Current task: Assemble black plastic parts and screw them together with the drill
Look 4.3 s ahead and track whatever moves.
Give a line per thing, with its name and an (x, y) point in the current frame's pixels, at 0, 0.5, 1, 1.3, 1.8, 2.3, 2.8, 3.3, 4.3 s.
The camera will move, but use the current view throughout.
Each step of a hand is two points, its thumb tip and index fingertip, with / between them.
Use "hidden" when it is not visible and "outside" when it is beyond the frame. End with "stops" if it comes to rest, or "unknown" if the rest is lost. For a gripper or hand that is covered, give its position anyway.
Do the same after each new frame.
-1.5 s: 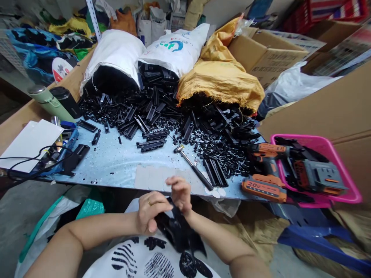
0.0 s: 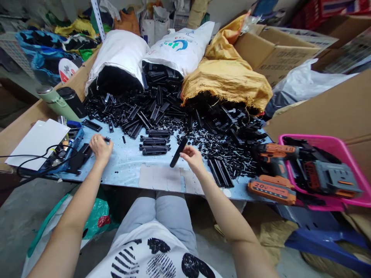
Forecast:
black plastic channel: (179, 152) (164, 176) (173, 168) (175, 167) (170, 163) (164, 168) (162, 173) (165, 167) (155, 174)
short black plastic arm: (106, 140) (151, 162) (166, 167) (169, 166) (168, 159) (152, 159) (148, 166) (148, 170) (144, 172)
long black plastic strip: hidden hidden hidden hidden hidden hidden (201, 112) (189, 157) (178, 186)
left hand: (112, 138)/(107, 138) (150, 163)/(152, 156) (163, 170)/(166, 162) (164, 170)/(168, 161) (163, 164)/(165, 152) (153, 162)/(151, 155) (156, 176)/(163, 168) (164, 154)/(167, 155) (170, 187)/(166, 173)
right hand: (179, 153)/(181, 151) (165, 182)/(164, 171) (168, 173)/(166, 159) (170, 172)/(168, 157) (168, 168)/(169, 152) (162, 161)/(159, 151) (198, 118)/(202, 114) (179, 159)/(176, 158) (174, 185)/(176, 181)

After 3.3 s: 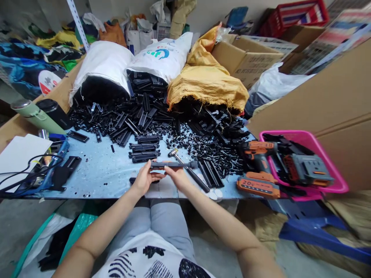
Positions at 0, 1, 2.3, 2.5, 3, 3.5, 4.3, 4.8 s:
black plastic channel: (154, 175) (144, 182) (152, 180) (152, 180) (153, 182) (167, 221) (147, 164) (145, 167)
short black plastic arm: (134, 181) (132, 181) (145, 190) (143, 190) (145, 192) hidden hidden hidden
long black plastic strip: (171, 164) (165, 194) (172, 191) (172, 191) (175, 190) (180, 225) hidden hidden
black plastic channel: hidden (204, 175) (204, 175) (204, 175) (204, 175) (204, 175) (204, 169) (163, 176)
left hand: (151, 162)/(155, 162) (161, 194)/(157, 180) (135, 174)/(137, 174) (136, 175)/(138, 180) (143, 184)/(146, 178) (161, 206)/(158, 206) (149, 159)/(147, 150) (98, 134)/(94, 136)
right hand: (166, 166)/(164, 164) (164, 192)/(167, 187) (179, 164)/(177, 163) (169, 177)/(168, 177) (167, 185)/(162, 182) (186, 210)/(184, 210) (204, 169)/(207, 170) (162, 178)/(164, 170)

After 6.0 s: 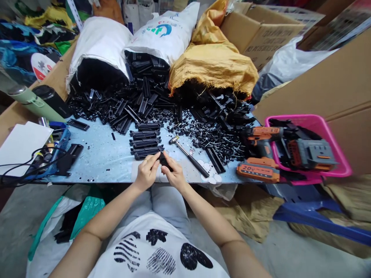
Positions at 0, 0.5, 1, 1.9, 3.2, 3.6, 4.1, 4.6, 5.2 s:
black plastic channel: (165, 161) (160, 169) (157, 169) (155, 170) (159, 168) (157, 168) (157, 169) (161, 170) (175, 229)
short black plastic arm: (159, 158) (145, 169) (144, 169) (141, 168) (148, 174) (146, 176) (146, 177) hidden hidden
long black plastic strip: hidden hidden hidden (168, 179) (181, 176) (181, 176) (171, 177) (173, 176) hidden
left hand: (157, 163)/(161, 153) (149, 171)/(147, 160) (154, 170)/(161, 165) (169, 186)/(166, 168) (157, 145)/(159, 143) (143, 165)/(145, 161) (145, 169)/(149, 163) (163, 177)/(162, 169) (154, 222)/(174, 211)
right hand: (162, 167)/(163, 152) (201, 127)/(203, 126) unknown

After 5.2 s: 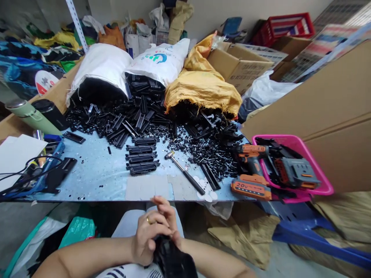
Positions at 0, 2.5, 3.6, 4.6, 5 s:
orange cordless drill: (253, 170) (216, 150) (147, 133) (144, 157) (141, 163)
stack of black plastic assemblies: hidden (138, 166) (137, 167) (131, 176) (131, 178)
left hand: (148, 249)/(170, 235) (161, 157)/(151, 146) (161, 158)/(151, 146) (158, 177)/(150, 162) (158, 178)/(150, 164)
right hand: (175, 232)/(161, 210) (196, 146)/(202, 145) (139, 142)/(142, 141) (136, 167)/(139, 164) (129, 176)/(133, 169)

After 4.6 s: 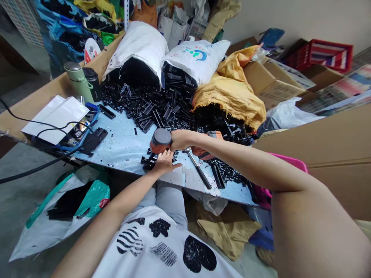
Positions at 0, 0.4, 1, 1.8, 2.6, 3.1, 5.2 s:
orange cordless drill: (181, 144) (180, 147) (199, 137) (207, 129) (205, 138) (204, 148) hidden
stack of black plastic assemblies: (155, 158) (154, 159) (159, 153) (163, 150) (163, 150) (162, 149) (169, 150)
left hand: (182, 165)/(174, 150) (181, 165)/(174, 152) (177, 157)/(168, 143) (172, 141)/(172, 134) (172, 143)/(173, 135) (174, 157)/(170, 149) (154, 165)/(151, 160)
right hand: (174, 151)/(174, 149) (170, 156)/(170, 151) (185, 145)/(186, 143) (197, 132)/(199, 131) (197, 141)/(197, 141) (195, 150)/(194, 149) unknown

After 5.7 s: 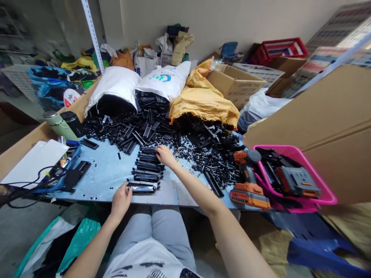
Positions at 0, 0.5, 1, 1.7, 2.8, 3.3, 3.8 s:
stack of black plastic assemblies: (147, 170) (146, 173) (145, 173) (145, 175) (66, 254) (64, 253) (57, 261)
left hand: (131, 188)/(130, 184) (149, 207)/(150, 210) (149, 203)/(151, 202) (137, 206)/(141, 211) (49, 245)/(73, 241) (67, 235)/(58, 234) (71, 235)/(65, 231)
right hand: (160, 154)/(157, 151) (150, 165)/(148, 153) (141, 166)/(144, 154) (138, 168)/(143, 155) (55, 250)/(67, 234) (91, 234)/(95, 237) (75, 277)/(61, 264)

